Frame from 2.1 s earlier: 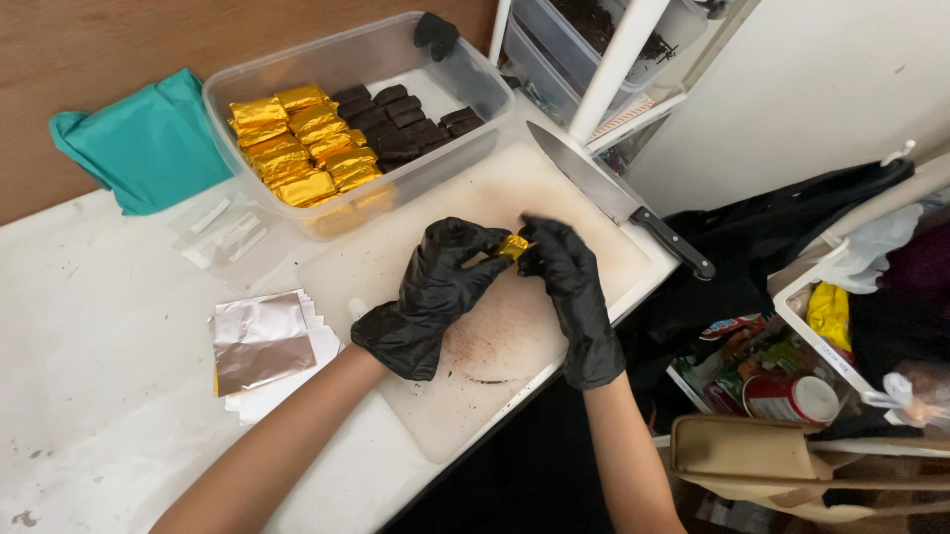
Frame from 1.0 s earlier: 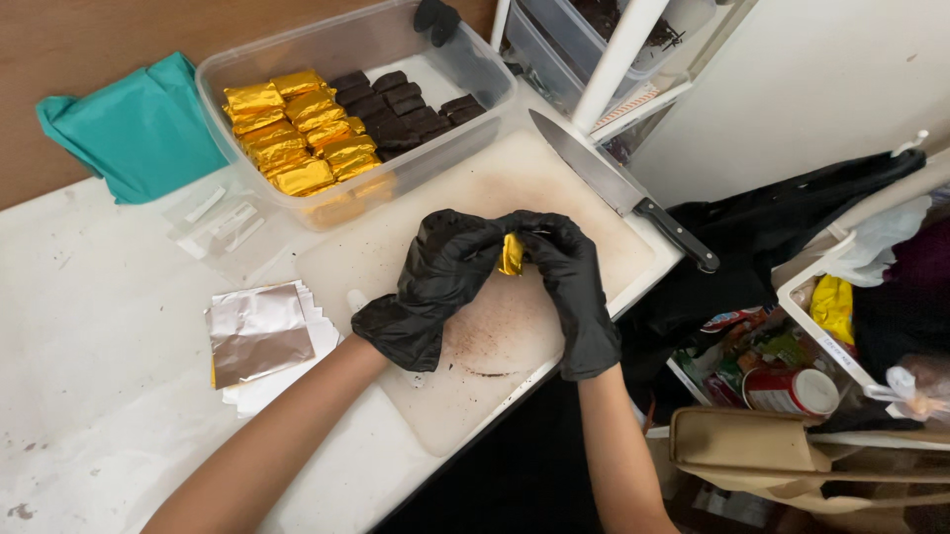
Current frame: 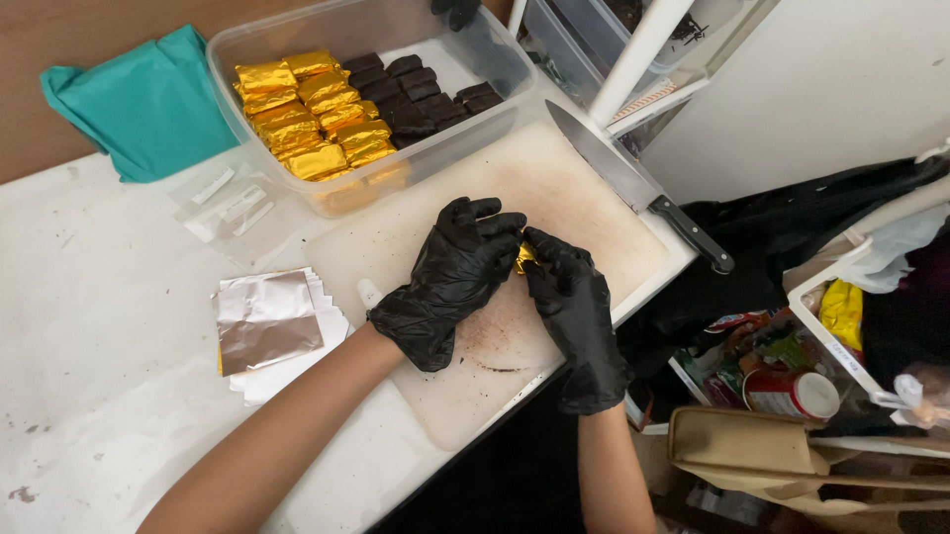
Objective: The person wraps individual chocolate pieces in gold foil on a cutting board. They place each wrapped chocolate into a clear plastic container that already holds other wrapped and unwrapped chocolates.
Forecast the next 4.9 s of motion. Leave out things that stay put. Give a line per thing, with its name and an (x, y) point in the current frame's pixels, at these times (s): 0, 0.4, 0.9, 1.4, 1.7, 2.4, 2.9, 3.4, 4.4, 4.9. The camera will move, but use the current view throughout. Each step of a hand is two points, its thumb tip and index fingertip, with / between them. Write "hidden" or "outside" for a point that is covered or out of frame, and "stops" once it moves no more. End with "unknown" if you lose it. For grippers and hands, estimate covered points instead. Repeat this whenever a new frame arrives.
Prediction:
left hand: (513, 233)/(504, 206) (524, 250)/(521, 223) (534, 269)/(534, 229) (534, 266)/(533, 232) (528, 259)/(532, 238) (522, 257)/(527, 253) (530, 259)/(522, 229) (540, 259)/(519, 232) (518, 265)/(540, 260) (527, 268)/(534, 241)
right hand: (519, 266)/(533, 239) (525, 266)/(548, 247) (531, 263)/(540, 247) (546, 262)/(565, 252) (555, 281)/(568, 280) (537, 273)/(547, 276) (537, 276)/(545, 267) (544, 272)/(555, 262) (532, 279)/(549, 268) (533, 293)/(534, 265)

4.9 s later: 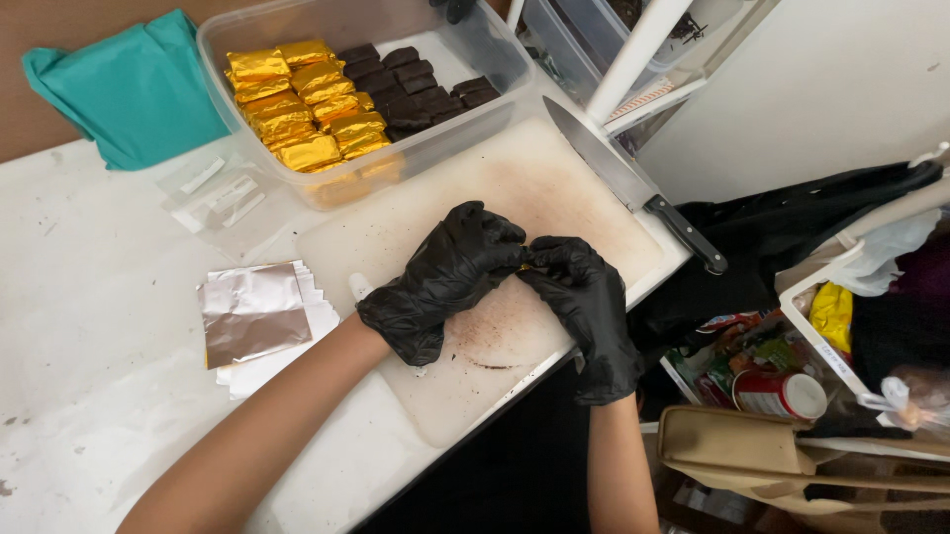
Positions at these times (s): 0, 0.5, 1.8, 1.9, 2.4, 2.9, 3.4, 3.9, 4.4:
gold foil-wrapped chocolate: (524, 263) (528, 260) (518, 230) (518, 231) (522, 232) (515, 238) stops
left hand: (519, 261)/(526, 234) (527, 275)/(522, 237) (521, 238)/(509, 205) (518, 237)/(507, 207) (511, 230)/(515, 217) (509, 223)/(514, 218) (506, 230)/(506, 233) (515, 233)/(511, 216) (519, 233)/(514, 200)
right hand: (524, 286)/(526, 259) (527, 273)/(538, 253) (528, 237)/(538, 208) (533, 229)/(533, 210) (535, 240)/(528, 212) (529, 245)/(528, 219) (523, 237)/(530, 217) (519, 241)/(529, 223) (513, 242)/(525, 223)

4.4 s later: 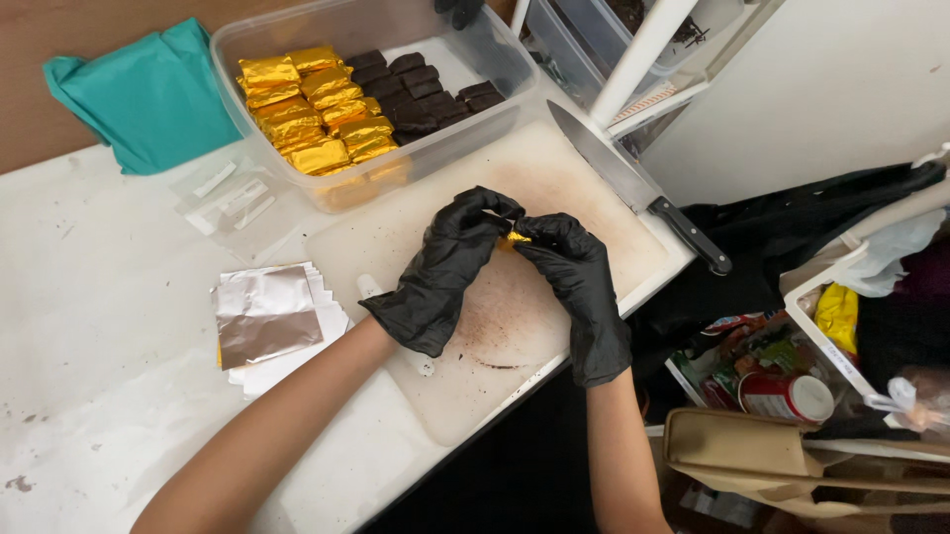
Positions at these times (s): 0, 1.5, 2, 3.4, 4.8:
gold foil-wrapped chocolate: (515, 237) (516, 238) (515, 232) (422, 241) (339, 120)
left hand: (522, 233)/(517, 202) (517, 220)/(498, 231) (509, 225)/(495, 201) (443, 261)/(425, 222) (468, 343)/(487, 311)
right hand: (516, 242)/(528, 224) (540, 222)/(531, 220) (530, 235)/(519, 220) (439, 263)/(444, 222) (330, 135)/(316, 103)

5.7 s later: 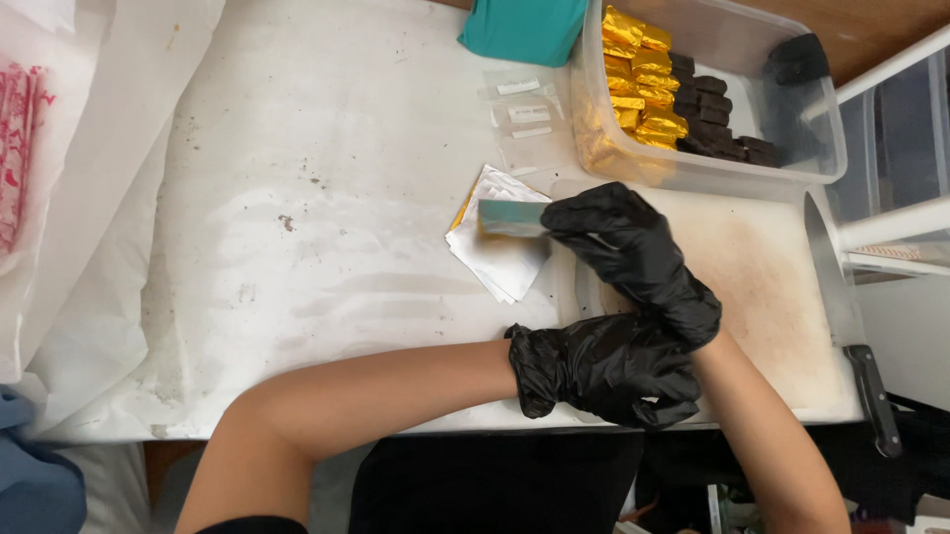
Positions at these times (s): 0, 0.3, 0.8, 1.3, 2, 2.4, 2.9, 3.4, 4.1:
gold and silver foil sheet: (512, 220) (620, 228) (767, 314) (774, 319) (742, 308) (739, 315) (738, 313) (747, 311) (736, 302)
dark chocolate piece: (710, 85) (710, 85) (710, 85) (710, 85) (710, 85) (710, 85) (710, 85) (710, 85) (735, 89)
left hand: (658, 401)/(678, 376) (666, 408)/(679, 391) (712, 365)/(730, 356) (717, 341)/(767, 321) (686, 328)/(728, 311) (698, 311)/(734, 285) (713, 317)/(745, 285) (723, 292)/(769, 258) (729, 255)/(751, 227)
right hand: (557, 238)/(551, 222) (662, 258)/(680, 237) (768, 360)/(773, 350) (756, 357)/(768, 334) (756, 350)/(758, 334) (750, 357)/(758, 332) (742, 339)/(761, 321) (793, 318)/(803, 298) (726, 105)/(725, 88)

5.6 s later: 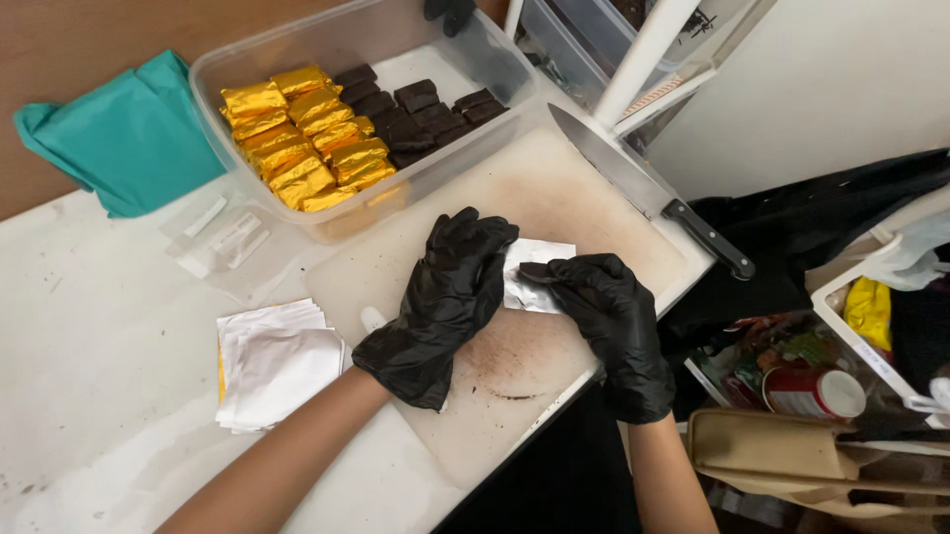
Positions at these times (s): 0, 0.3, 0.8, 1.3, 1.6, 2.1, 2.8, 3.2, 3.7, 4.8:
left hand: (501, 262)/(511, 227) (508, 277)/(517, 249) (506, 275)/(518, 230) (496, 278)/(517, 230) (522, 285)/(530, 239) (524, 282)/(524, 246) (532, 288)/(527, 226) (521, 275)/(526, 229) (517, 275)/(514, 237) (518, 292)/(539, 282)
right hand: (549, 290)/(553, 271) (548, 294)/(554, 274) (532, 291)/(544, 255) (577, 262)/(583, 224) (553, 255)/(561, 236) (558, 255)/(556, 249) (550, 263)/(551, 253) (561, 271)/(562, 262) (537, 294)/(567, 252) (570, 286)/(570, 264)

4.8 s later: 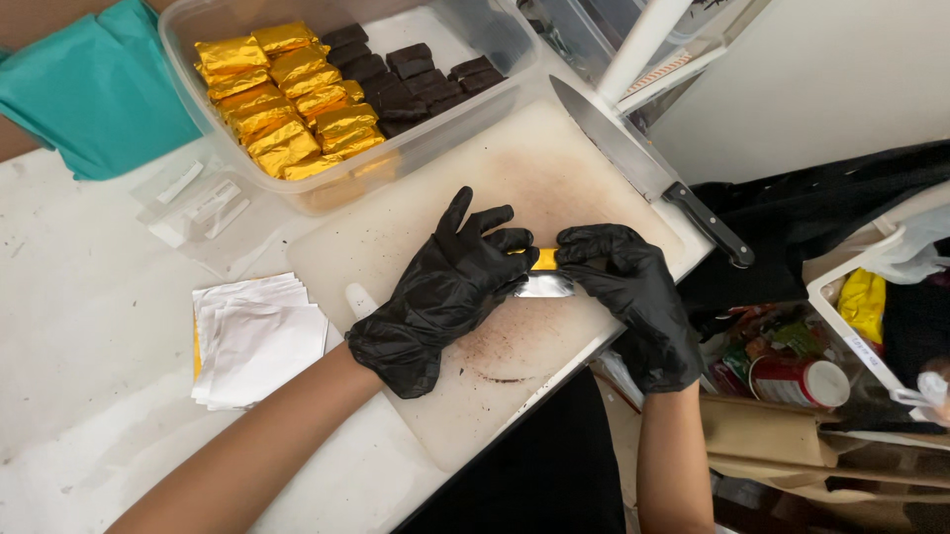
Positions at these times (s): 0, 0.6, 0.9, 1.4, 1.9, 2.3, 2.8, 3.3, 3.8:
gold and silver foil sheet: (542, 271) (542, 272) (544, 269) (545, 265) (547, 259) (541, 258) (538, 257) (531, 256) (526, 252)
left hand: (512, 274)/(534, 264) (513, 277)/(536, 262) (517, 278)/(537, 263) (522, 281)/(538, 264) (521, 285)/(533, 268) (527, 283)/(542, 270) (529, 282)/(523, 257) (518, 254)/(505, 223) (516, 253)/(501, 233)
right hand: (566, 269)/(567, 246) (558, 275)/(560, 249) (548, 319)/(557, 250) (557, 292)/(550, 269) (553, 279)/(547, 261) (542, 298)/(554, 247) (536, 280)/(551, 225) (537, 271)/(553, 231) (543, 267)/(552, 248)

